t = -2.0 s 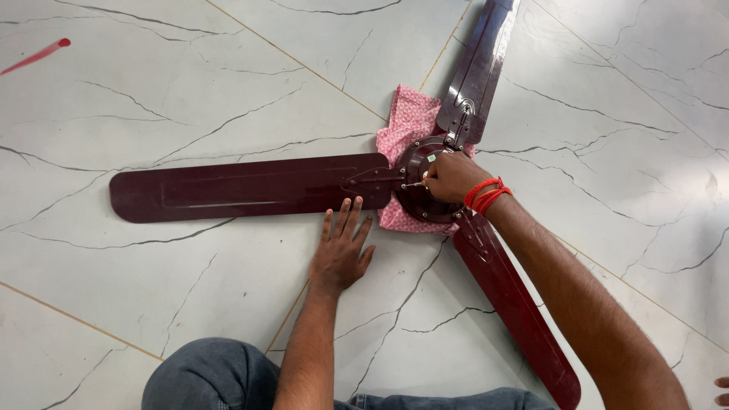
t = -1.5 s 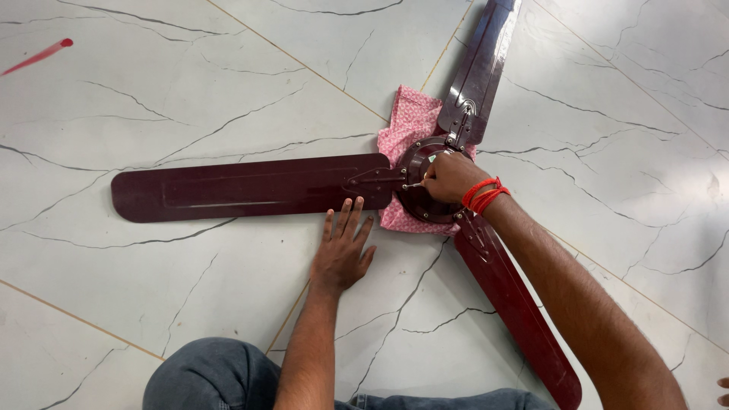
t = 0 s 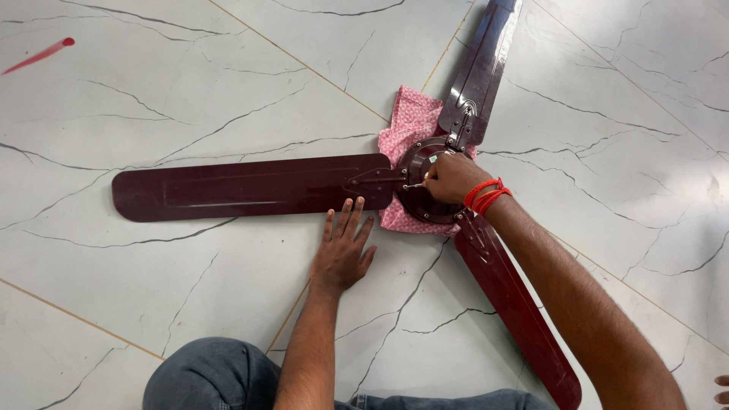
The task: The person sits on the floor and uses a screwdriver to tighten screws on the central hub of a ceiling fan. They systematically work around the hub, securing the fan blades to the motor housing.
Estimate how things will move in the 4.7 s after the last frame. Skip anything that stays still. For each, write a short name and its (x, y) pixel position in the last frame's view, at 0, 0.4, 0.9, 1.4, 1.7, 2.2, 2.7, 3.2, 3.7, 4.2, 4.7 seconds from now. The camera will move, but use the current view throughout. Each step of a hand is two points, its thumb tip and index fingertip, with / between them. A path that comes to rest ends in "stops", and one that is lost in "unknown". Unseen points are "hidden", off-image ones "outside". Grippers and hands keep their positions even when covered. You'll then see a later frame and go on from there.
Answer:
clear-handled screwdriver with red cap: (423, 183) (418, 183) hidden hidden hidden (478, 212) (485, 223) (484, 222) (481, 222) (477, 216) (481, 213)
left hand: (376, 249)/(371, 218) (376, 249)/(371, 218) (376, 249)/(371, 220) (375, 250)/(371, 220) (376, 249)/(372, 219) (370, 252)/(364, 221) (360, 257)/(355, 227) (358, 256)/(353, 227) (359, 256)/(354, 228) (393, 253)/(390, 214) (415, 245)/(419, 208)
right hand: (434, 182)/(443, 192) (425, 185)/(441, 187) (420, 181)/(426, 181) (416, 180)/(425, 184) (419, 180)/(426, 182) (470, 212)/(479, 204) (482, 228)/(494, 217) (481, 223)/(506, 213) (478, 224)/(512, 207) (475, 220)/(502, 204) (482, 215)/(503, 195)

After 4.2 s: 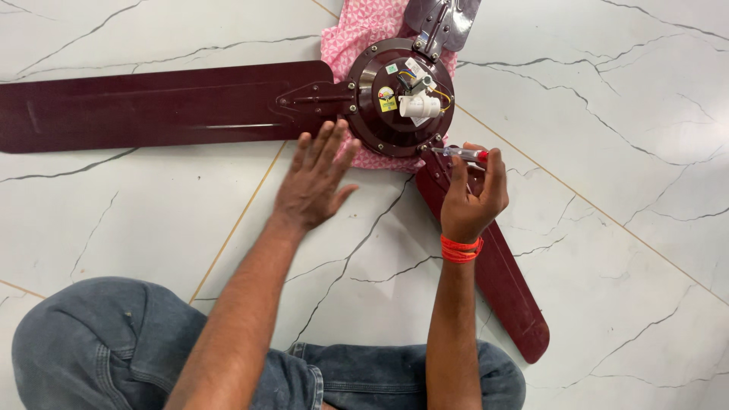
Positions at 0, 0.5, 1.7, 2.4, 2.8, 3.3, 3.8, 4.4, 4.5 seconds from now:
clear-handled screwdriver with red cap: (461, 153) (466, 149) (463, 149) (464, 148) (461, 146) (466, 144) (462, 146) (486, 141) (482, 142)
left hand: (360, 187)/(356, 139) (387, 180)/(393, 135) stops
right hand: (459, 157)/(496, 140) (468, 151)/(499, 127) (453, 145)/(476, 134) (453, 149)/(491, 123) (452, 149)/(485, 122) (455, 146)/(492, 114) (445, 144)/(486, 122) (476, 139)/(524, 119) (471, 140)/(517, 118)

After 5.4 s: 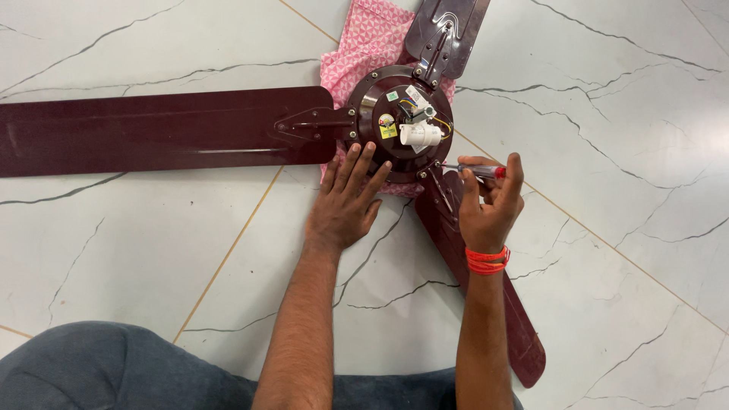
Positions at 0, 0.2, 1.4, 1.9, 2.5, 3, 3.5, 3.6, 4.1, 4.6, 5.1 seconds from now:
clear-handled screwdriver with red cap: (477, 170) (480, 170) (466, 186) (450, 175) (446, 173) (450, 170) (478, 176) (478, 173) (468, 170) (469, 172) (473, 167)
right hand: (468, 169)/(511, 146) (472, 166)/(500, 161) (469, 181)/(469, 191) (462, 181)/(455, 183) (450, 176)/(449, 185) (459, 160)/(467, 154) (475, 171)/(502, 163) (473, 172)/(507, 158) (463, 167)/(493, 153) (461, 173)/(484, 157) (474, 170)/(498, 151)

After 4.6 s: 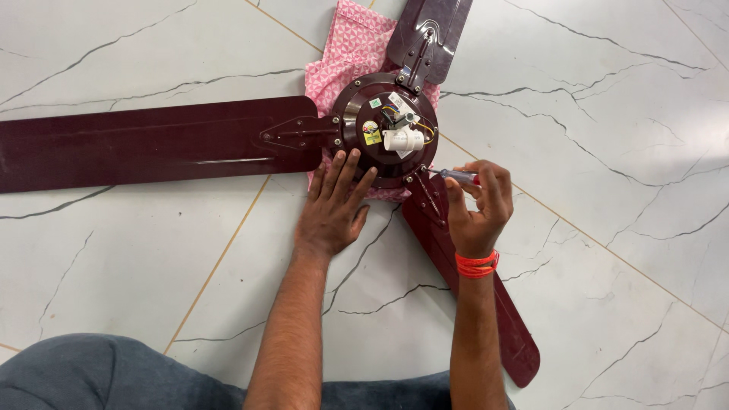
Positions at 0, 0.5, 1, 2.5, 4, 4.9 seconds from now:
right hand: (450, 177)/(471, 160) (464, 173)/(485, 153) (454, 174)/(472, 156) (452, 179)/(470, 162) (455, 177)/(500, 158) (436, 182)/(467, 168)

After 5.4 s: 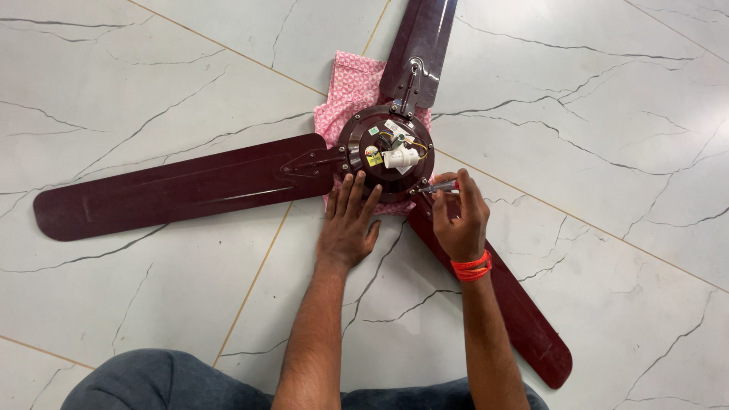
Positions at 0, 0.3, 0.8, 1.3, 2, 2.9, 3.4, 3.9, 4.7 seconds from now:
clear-handled screwdriver with red cap: (441, 187) (437, 191) (451, 187) (468, 183) (460, 182) (438, 97) (438, 102) (437, 108) (426, 119)
left hand: (379, 224)/(380, 185) (380, 223)/(380, 185) (380, 224)/(380, 185) (379, 224)/(379, 185) (379, 222)/(378, 184) (380, 222)/(379, 185) (385, 222)/(368, 179) (383, 206)/(355, 122) (364, 170)/(367, 113)
right hand: (440, 189)/(464, 161) (429, 192)/(452, 165) (442, 187)/(485, 166) (461, 184)/(501, 167) (452, 184)/(487, 165) (431, 100)/(458, 66) (427, 102)/(452, 80) (430, 102)/(446, 97) (432, 115)/(451, 128)

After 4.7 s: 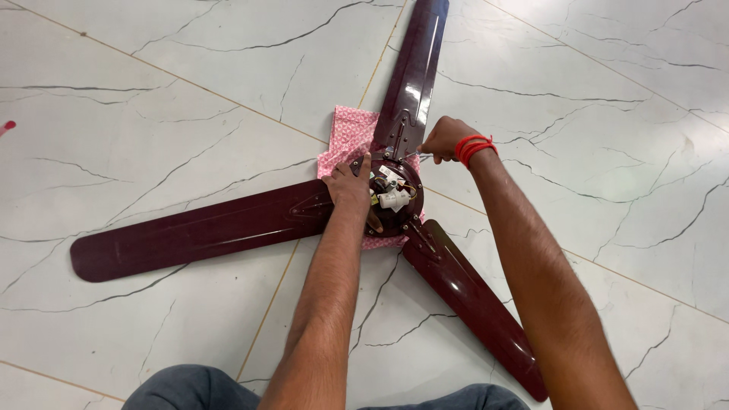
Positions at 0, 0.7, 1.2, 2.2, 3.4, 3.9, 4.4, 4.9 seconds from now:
clear-handled screwdriver with red cap: (417, 153) (415, 155) hidden hidden hidden hidden hidden (443, 179)
left hand: (364, 198)/(365, 149) (367, 202)/(366, 148) (363, 204)/(365, 146) (375, 224)/(364, 156) (375, 230)/(366, 152) (372, 217)/(368, 155) (373, 226)/(367, 155) (375, 221)/(367, 151)
right hand: (422, 150)/(438, 160) (420, 158)/(434, 165) (414, 154)/(423, 151) (408, 158)/(428, 164) (399, 155)/(402, 148) (421, 155)/(422, 154) (409, 153)/(416, 156) (443, 189)/(448, 176)

